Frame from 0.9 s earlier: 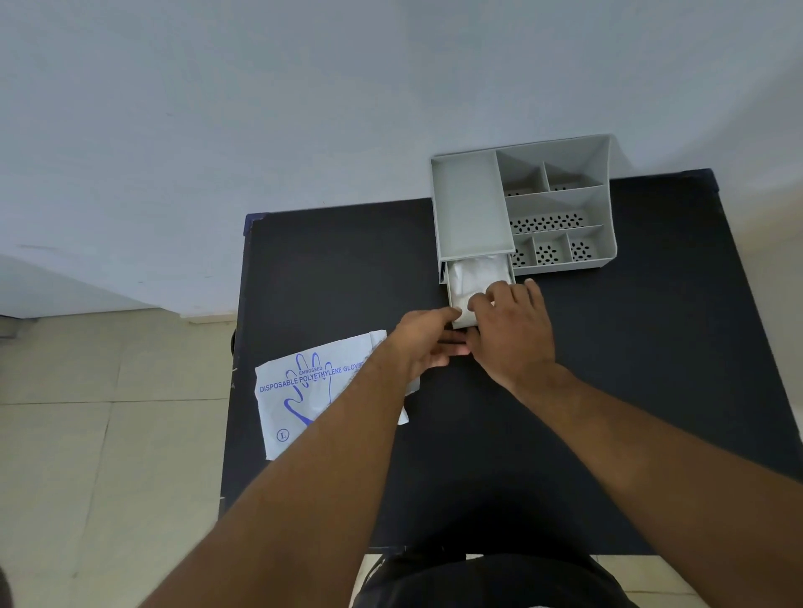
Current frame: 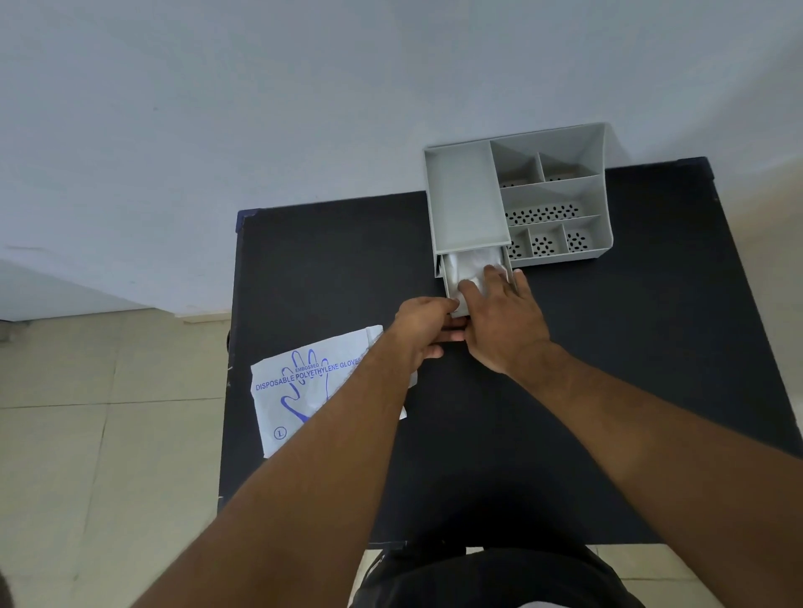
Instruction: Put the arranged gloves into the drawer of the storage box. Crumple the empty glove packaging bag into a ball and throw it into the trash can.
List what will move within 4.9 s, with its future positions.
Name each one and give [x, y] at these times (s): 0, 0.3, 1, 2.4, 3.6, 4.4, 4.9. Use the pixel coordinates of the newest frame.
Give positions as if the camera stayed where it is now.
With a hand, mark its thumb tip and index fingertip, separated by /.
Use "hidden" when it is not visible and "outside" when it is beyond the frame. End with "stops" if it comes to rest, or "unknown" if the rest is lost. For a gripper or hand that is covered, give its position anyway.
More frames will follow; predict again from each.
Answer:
white plastic glove packaging bag with blue print: [322, 389] [322, 389] [322, 389] [322, 389] [293, 418] [208, 469] [84, 527]
small grey plastic drawer: [477, 283] [478, 281] [475, 269] [465, 249] [465, 249] [465, 249] hidden
left hand: [454, 304]/[459, 305] [453, 304]/[459, 305] [458, 303]/[456, 288] [431, 317]/[430, 296] [291, 398]/[281, 391] [194, 472]/[212, 455] [72, 532]/[96, 516]
right hand: [466, 325]/[464, 280] [457, 320]/[456, 255] [464, 310]/[459, 277] [440, 323]/[440, 292] [255, 385]/[255, 403] [204, 464]/[194, 453] [79, 519]/[86, 509]

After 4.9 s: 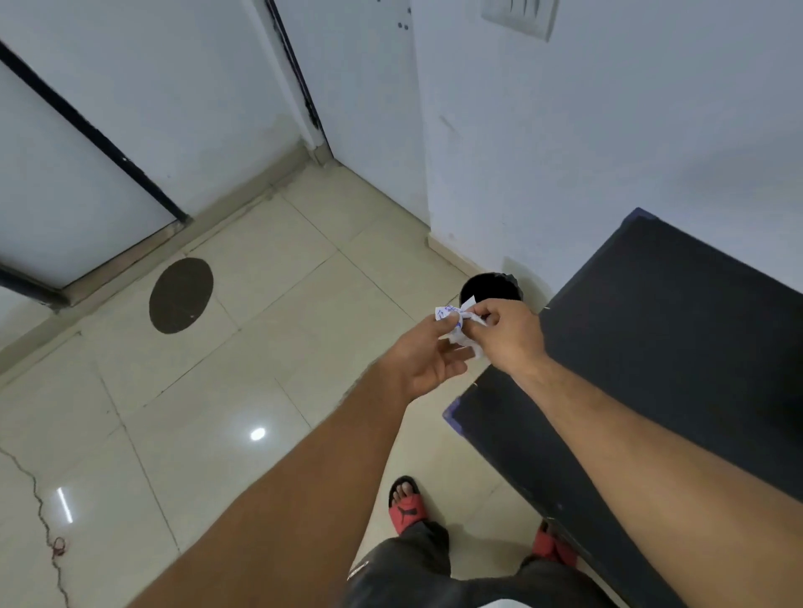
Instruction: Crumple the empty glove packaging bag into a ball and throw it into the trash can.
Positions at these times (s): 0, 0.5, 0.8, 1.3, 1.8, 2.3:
white plastic glove packaging bag with blue print: [462, 325] [425, 259] [427, 226] [479, 241] [492, 276] [492, 290]
left hand: [458, 321]/[469, 324] [422, 270]/[434, 264] [416, 235]/[427, 233] [469, 247]/[471, 230] [478, 264]/[480, 253] [476, 280]/[477, 270]
right hand: [464, 317]/[463, 315] [419, 264]/[424, 264] [425, 223]/[428, 229] [479, 247]/[487, 244] [491, 280]/[497, 279] [485, 293]/[501, 289]

